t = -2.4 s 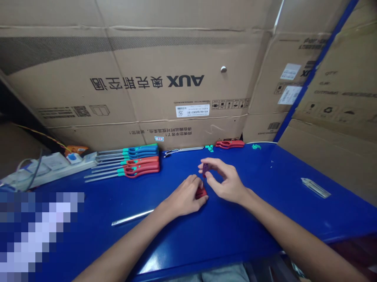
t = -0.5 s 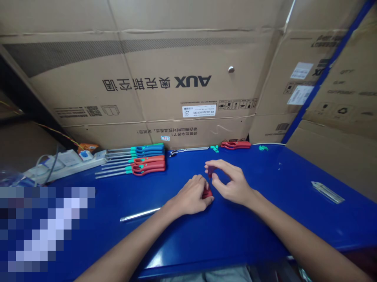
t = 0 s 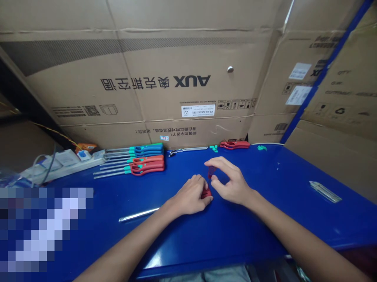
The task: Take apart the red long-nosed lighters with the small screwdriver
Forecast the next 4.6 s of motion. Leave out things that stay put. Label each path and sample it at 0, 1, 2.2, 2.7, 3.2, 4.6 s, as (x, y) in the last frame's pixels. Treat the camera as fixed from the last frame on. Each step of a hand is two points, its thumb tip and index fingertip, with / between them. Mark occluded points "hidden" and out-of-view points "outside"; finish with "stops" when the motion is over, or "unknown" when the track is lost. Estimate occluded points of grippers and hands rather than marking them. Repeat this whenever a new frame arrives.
small screwdriver: (211, 172) (219, 179) (212, 186) (275, 160) (286, 164) (223, 177)
red long-nosed lighter: (204, 193) (205, 194) (203, 192) (206, 195) (210, 195) (195, 194)
metal nozzle tube with wires: (144, 213) (144, 213) (144, 213) (147, 210) (151, 209) (153, 192)
left hand: (211, 198)/(206, 193) (211, 197)/(206, 194) (207, 197)/(205, 190) (211, 193)/(210, 196) (216, 192)/(218, 197) (190, 195)/(192, 194)
right hand: (213, 175)/(204, 166) (215, 184)/(214, 183) (212, 193)/(212, 193) (266, 158)/(270, 162) (279, 163)/(285, 165) (202, 199)/(201, 187)

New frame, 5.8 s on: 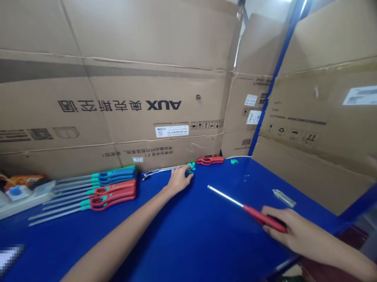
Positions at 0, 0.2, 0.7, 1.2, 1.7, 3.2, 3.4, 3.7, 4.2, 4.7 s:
small screwdriver: hidden hidden (212, 202) (183, 211) (175, 219) (183, 222) (182, 221) (182, 220) (182, 221) (246, 177)
red long-nosed lighter: (257, 215) (257, 219) (183, 210) (164, 217) (163, 218) (169, 227) (169, 227) (169, 228) (170, 230) (174, 224)
clear lighter fuel tank: hidden hidden hidden hidden hidden (164, 219) (164, 219) (164, 219) (165, 222) (234, 177)
metal nozzle tube with wires: (226, 197) (225, 203) (140, 205) (105, 236) (113, 231) (85, 264) (83, 265) (84, 263) (86, 265) (96, 252)
left hand: (191, 176)/(191, 171) (191, 168)/(189, 164) (175, 219)/(176, 207) (159, 223)/(159, 220) (158, 221)/(161, 220) (162, 224)/(166, 225) (161, 223)/(164, 227) (161, 223)/(165, 226) (161, 226)/(162, 231) (161, 225)/(165, 229)
right hand: (263, 226)/(264, 228) (267, 230)/(270, 234) (194, 220)/(196, 218) (170, 229)/(170, 222) (165, 220)/(168, 224) (181, 220)/(174, 223) (180, 217)/(168, 220) (179, 218)/(169, 222) (180, 222)/(173, 226) (237, 178)/(234, 176)

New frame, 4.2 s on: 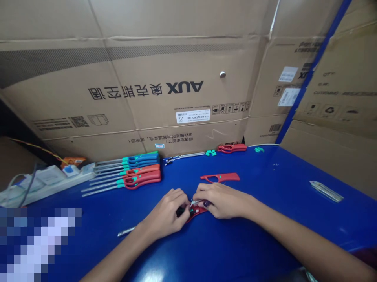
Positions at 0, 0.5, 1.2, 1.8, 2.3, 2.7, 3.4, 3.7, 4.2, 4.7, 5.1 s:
small screwdriver: (207, 204) (282, 165) (334, 189) (215, 189) (205, 205) (202, 208) (211, 200) (215, 197) (222, 191) (214, 201) (212, 201)
red long-nosed lighter: (196, 211) (200, 206) (203, 207) (196, 209) (195, 214) (194, 212) (204, 211) (205, 211) (202, 204) (199, 204) (197, 201)
clear lighter fuel tank: (194, 203) (267, 163) (320, 186) (320, 190) stops
green lighter trigger: (191, 211) hidden hidden (188, 211) (194, 211) (192, 209) (248, 150) (256, 149) stops
metal nozzle tube with wires: (128, 231) (137, 222) (138, 223) (163, 214) (142, 212) (145, 209) (175, 207) (175, 207) (177, 203) (171, 200) (170, 198)
left hand: (188, 206)/(189, 211) (188, 206)/(191, 210) (190, 208)/(194, 204) (168, 213)/(172, 214) (186, 208)/(189, 212) (186, 205)/(187, 210) (170, 216)/(179, 206) (174, 209)/(177, 210) (180, 204)/(184, 207) (180, 203)/(182, 203) (179, 199)/(180, 200)
right hand: (205, 205)/(199, 208) (269, 165)/(264, 163) (317, 186)/(319, 187) (208, 200)/(205, 194) (195, 220)/(195, 212) (190, 220)/(196, 211) (244, 153)/(248, 152) (253, 152)/(259, 150) (215, 203)/(218, 197) (204, 210)/(201, 205) (202, 202)/(200, 203)

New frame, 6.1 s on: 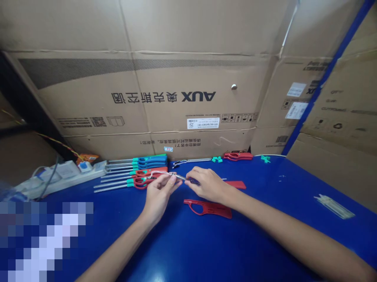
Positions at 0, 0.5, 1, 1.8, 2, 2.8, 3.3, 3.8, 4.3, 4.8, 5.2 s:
small screwdriver: (197, 182) hidden hidden (234, 180) (230, 182) (221, 202) (220, 203) (221, 202) (220, 204) (220, 202) (222, 200)
red long-nosed lighter: (209, 208) (209, 209) (210, 209) (209, 205) (210, 205) (206, 205) (206, 205) (207, 204) (206, 205) (205, 202) (202, 195)
red lighter casing half: (231, 185) (231, 185) (231, 185) (226, 183) (220, 184) (208, 202) (207, 203) (207, 202) (206, 203) (206, 200) (202, 193)
metal nozzle tube with wires: (182, 178) (195, 167) (195, 165) (195, 161) stops
left hand: (178, 177)/(177, 176) (189, 192)/(189, 195) (186, 196)/(191, 199) (188, 205)/(191, 199) (188, 205)/(191, 193) (186, 204)/(188, 202) (186, 204)/(187, 202) (187, 204)/(188, 202) (186, 203)/(187, 206) (187, 198)/(183, 205) (178, 189)/(179, 194)
right hand: (188, 181)/(187, 179) (201, 167)/(200, 167) unknown

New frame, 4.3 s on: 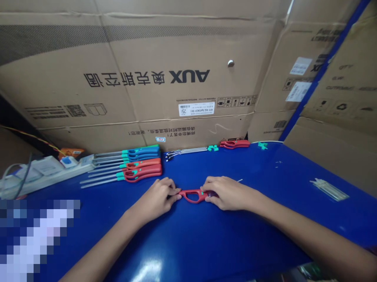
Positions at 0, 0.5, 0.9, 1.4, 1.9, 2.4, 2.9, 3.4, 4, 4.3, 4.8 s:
small screwdriver: (215, 193) (215, 192) (217, 190) (219, 181) (209, 191) (211, 186) (211, 186) (211, 186) (211, 188) (209, 184) (227, 167)
red long-nosed lighter: (200, 196) (198, 194) (195, 187) (193, 181) (190, 173) (215, 159) (236, 151) (236, 150) (239, 149) stops
red lighter casing half: (200, 194) (199, 192) (195, 185) (194, 179) (191, 171) (215, 157) (237, 150) (237, 149) (240, 148) stops
red long-nosed lighter: (133, 175) (133, 175) (133, 175) (133, 175) (133, 175) (133, 175) (133, 175) (133, 175) (134, 175) (141, 184) (184, 200)
left hand: (180, 195)/(182, 197) (180, 190)/(176, 197) (170, 181)/(171, 186) (173, 180)/(172, 179) (173, 178)/(173, 175) (185, 189)/(186, 173) (183, 192)/(187, 185) (173, 181)/(174, 178) (138, 175)/(140, 170) (157, 175)/(160, 176) (191, 204)/(194, 198)
right hand: (206, 200)/(202, 195) (204, 199)/(210, 198) (205, 194)/(213, 197) (208, 189)/(208, 180) (201, 185)/(205, 182) (219, 163)/(216, 165) (237, 154)/(235, 156) (236, 154)/(234, 154) (220, 180)/(210, 179) (219, 174)/(218, 177) (223, 158)/(226, 159)

